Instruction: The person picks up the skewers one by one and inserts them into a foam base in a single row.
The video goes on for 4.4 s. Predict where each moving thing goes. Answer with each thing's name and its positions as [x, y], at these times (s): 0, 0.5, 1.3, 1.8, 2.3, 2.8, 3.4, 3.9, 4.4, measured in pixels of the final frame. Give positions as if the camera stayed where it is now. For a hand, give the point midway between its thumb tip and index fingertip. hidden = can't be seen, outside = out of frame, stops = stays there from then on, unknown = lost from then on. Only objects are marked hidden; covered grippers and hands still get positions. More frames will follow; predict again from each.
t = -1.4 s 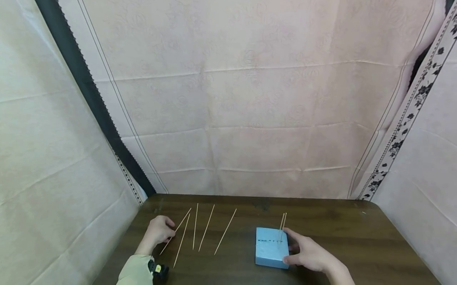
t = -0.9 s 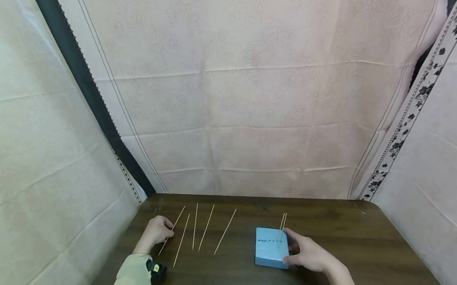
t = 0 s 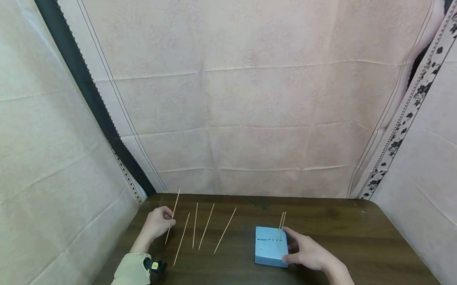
thin wooden skewer: [173, 217] [176, 205] [247, 209] [266, 216] [270, 221] [273, 224] stops
left hand: [171, 219] [175, 207] [251, 216] [267, 220] [272, 225] stops

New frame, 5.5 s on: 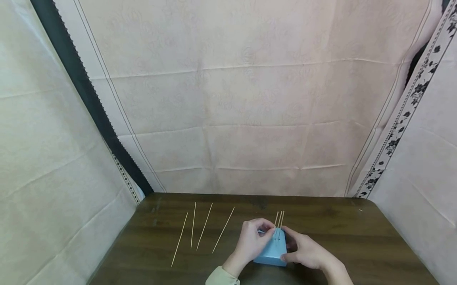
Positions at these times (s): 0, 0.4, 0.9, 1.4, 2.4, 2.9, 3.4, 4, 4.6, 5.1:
left hand: [274, 229] [274, 229] [273, 228] [273, 227] [247, 230] [232, 226] [209, 225] [184, 230] [180, 237] [180, 238]

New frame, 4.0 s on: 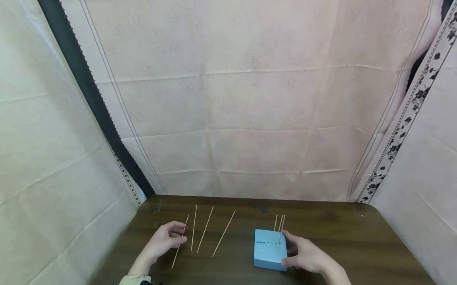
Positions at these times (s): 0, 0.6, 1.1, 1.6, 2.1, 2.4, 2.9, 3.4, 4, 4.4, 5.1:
left hand: [185, 233] [181, 239] [181, 241] [181, 240] [181, 241] [181, 238] [182, 240] [181, 240] [181, 237] [178, 239] [175, 238]

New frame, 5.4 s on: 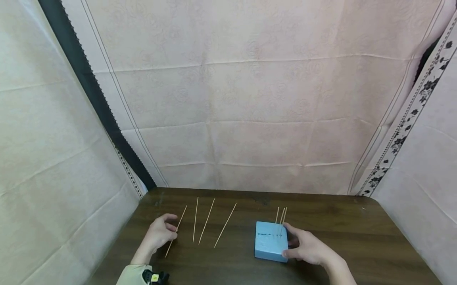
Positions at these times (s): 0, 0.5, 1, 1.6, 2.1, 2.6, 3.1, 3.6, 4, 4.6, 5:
thin wooden skewer: [176, 231] [175, 215] [186, 210] [209, 208] [218, 208] [221, 206] [228, 208] [235, 210] [236, 211] [247, 211] [263, 211]
left hand: [174, 227] [177, 216] [190, 210] [211, 210] [218, 213] [220, 210] [228, 210] [235, 213] [237, 214] [248, 214] [263, 215]

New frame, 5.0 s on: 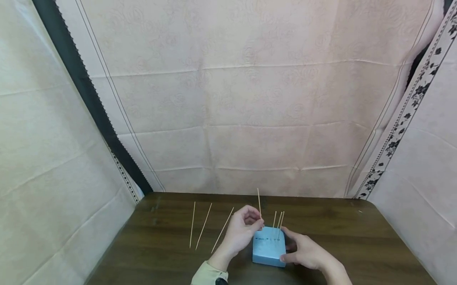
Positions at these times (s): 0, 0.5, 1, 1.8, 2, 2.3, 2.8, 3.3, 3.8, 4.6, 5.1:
thin wooden skewer: [261, 215] [263, 213] [265, 216] [268, 222] stops
left hand: [261, 219] [264, 216] [265, 218] [268, 225] [268, 230] stops

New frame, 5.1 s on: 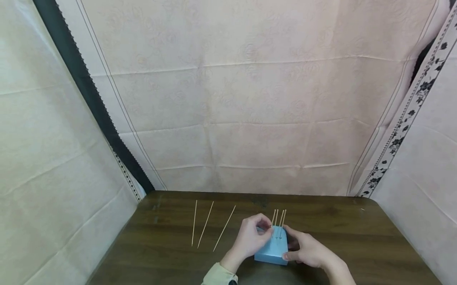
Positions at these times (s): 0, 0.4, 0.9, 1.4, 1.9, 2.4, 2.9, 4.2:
thin wooden skewer: [194, 222] [194, 222] [194, 222] [194, 222] [194, 222] [193, 224] [191, 226] [189, 215]
left hand: [272, 228] [269, 227] [245, 224] [208, 221] [196, 216] [194, 218] [191, 223] [188, 213]

